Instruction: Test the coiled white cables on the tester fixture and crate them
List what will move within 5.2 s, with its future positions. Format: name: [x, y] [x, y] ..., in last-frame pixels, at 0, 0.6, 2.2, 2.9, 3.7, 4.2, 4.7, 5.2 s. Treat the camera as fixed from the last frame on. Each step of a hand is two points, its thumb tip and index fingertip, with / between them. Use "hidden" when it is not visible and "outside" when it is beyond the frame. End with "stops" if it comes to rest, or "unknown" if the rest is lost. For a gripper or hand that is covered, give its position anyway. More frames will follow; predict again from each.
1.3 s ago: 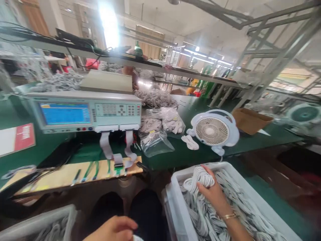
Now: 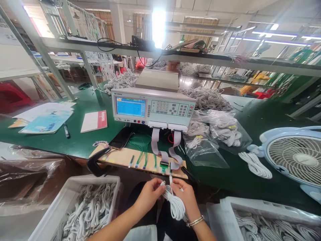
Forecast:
coiled white cable: [175, 204] [172, 203] [165, 194] hidden hidden hidden hidden hidden
coiled white cable: [187, 209] [185, 215] hidden hidden [165, 200] [168, 204] [164, 205] [168, 202]
left hand: [166, 186]/[165, 186] [165, 178]/[163, 183] [161, 169]/[166, 174] [138, 214]/[139, 217] [172, 204]/[167, 196] [174, 201]/[169, 192] [164, 182]/[165, 187] [164, 180]/[161, 183]
right hand: [170, 183]/[170, 182] [175, 185]/[173, 184] [167, 178]/[168, 181] [151, 211]/[148, 209] [170, 199]/[170, 195] [177, 198]/[175, 198] [173, 190]/[170, 188] [169, 179]/[168, 181]

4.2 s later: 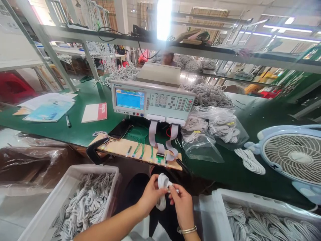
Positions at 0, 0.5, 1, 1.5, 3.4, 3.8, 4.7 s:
coiled white cable: hidden hidden hidden hidden [256, 218] [176, 208] [166, 190]
left hand: [168, 188]/[164, 180] [160, 171]/[160, 176] [159, 169]/[157, 172] [159, 166]/[158, 171] [172, 223]/[180, 210] [183, 204]/[178, 178] [160, 169]/[159, 173]
right hand: [170, 186]/[169, 186] [167, 178]/[165, 176] [165, 168]/[163, 170] [169, 178]/[167, 173] [246, 218]/[249, 208] [181, 197]/[184, 198] [166, 171]/[165, 171]

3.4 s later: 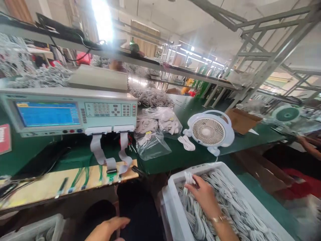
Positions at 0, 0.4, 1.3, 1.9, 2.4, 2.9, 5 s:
coiled white cable: [190, 181] [127, 218] [119, 203] [119, 199] [115, 204] [115, 204] hidden
left hand: [129, 235]/[137, 214] [134, 209]/[130, 183] [109, 185]/[110, 189] [109, 183]/[107, 189] [108, 183]/[107, 190] [109, 182]/[108, 188] [142, 205]/[144, 207]
right hand: [185, 184]/[186, 176] [131, 203]/[136, 202] [117, 182]/[118, 183] [120, 186]/[119, 186] [120, 186]/[120, 185] [120, 186]/[120, 185] [194, 195]/[195, 178]

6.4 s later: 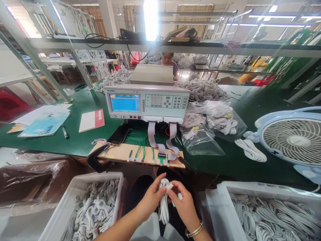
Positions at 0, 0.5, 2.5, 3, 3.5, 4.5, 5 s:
coiled white cable: [164, 201] [174, 191] [167, 177] [137, 200] hidden hidden hidden
coiled white cable: [180, 197] hidden hidden hidden [152, 199] [161, 192] [163, 196]
left hand: [166, 187]/[166, 175] [165, 178]/[161, 179] [159, 160]/[166, 166] [134, 175]/[138, 179] [135, 198]/[135, 189] [164, 180]/[165, 181] [163, 181]/[167, 185]
right hand: [170, 189]/[169, 188] [170, 172]/[168, 173] [166, 165]/[165, 168] unknown

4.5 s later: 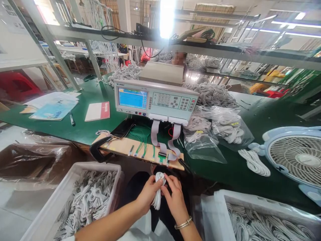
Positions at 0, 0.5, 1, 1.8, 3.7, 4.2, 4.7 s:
coiled white cable: [158, 190] [159, 195] [170, 185] [165, 185] [153, 206] hidden hidden
left hand: [162, 179]/[162, 180] [161, 180]/[164, 184] [162, 177]/[161, 170] [162, 167]/[161, 171] [160, 183]/[162, 180] unknown
right hand: [165, 186]/[164, 174] [164, 189]/[163, 181] [168, 173]/[166, 170] [169, 177]/[169, 168] [156, 192]/[155, 195] outside outside

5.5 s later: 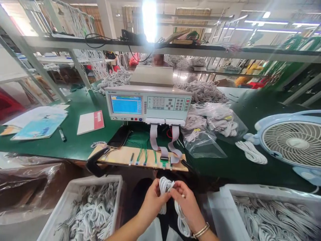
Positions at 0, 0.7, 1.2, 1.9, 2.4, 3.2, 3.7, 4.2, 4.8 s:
coiled white cable: [165, 192] [174, 200] [172, 189] [170, 185] [168, 183] hidden hidden hidden hidden
coiled white cable: [182, 218] [190, 218] [187, 202] [185, 207] [178, 188] [189, 212] [157, 190] [171, 197] [173, 189]
left hand: [172, 193]/[168, 187] [169, 183]/[172, 182] [169, 177]/[167, 180] [166, 172]/[165, 176] [163, 164]/[170, 170] [140, 204]/[135, 210] [164, 191]/[161, 184] [168, 185]/[169, 189] [166, 175]/[165, 179]
right hand: [172, 188]/[173, 187] [174, 188]/[173, 185] [172, 175]/[169, 174] [176, 176]/[172, 176] [170, 169]/[165, 172] [160, 195]/[157, 202] [163, 188]/[163, 187] [172, 184]/[171, 186] [172, 173]/[170, 175]

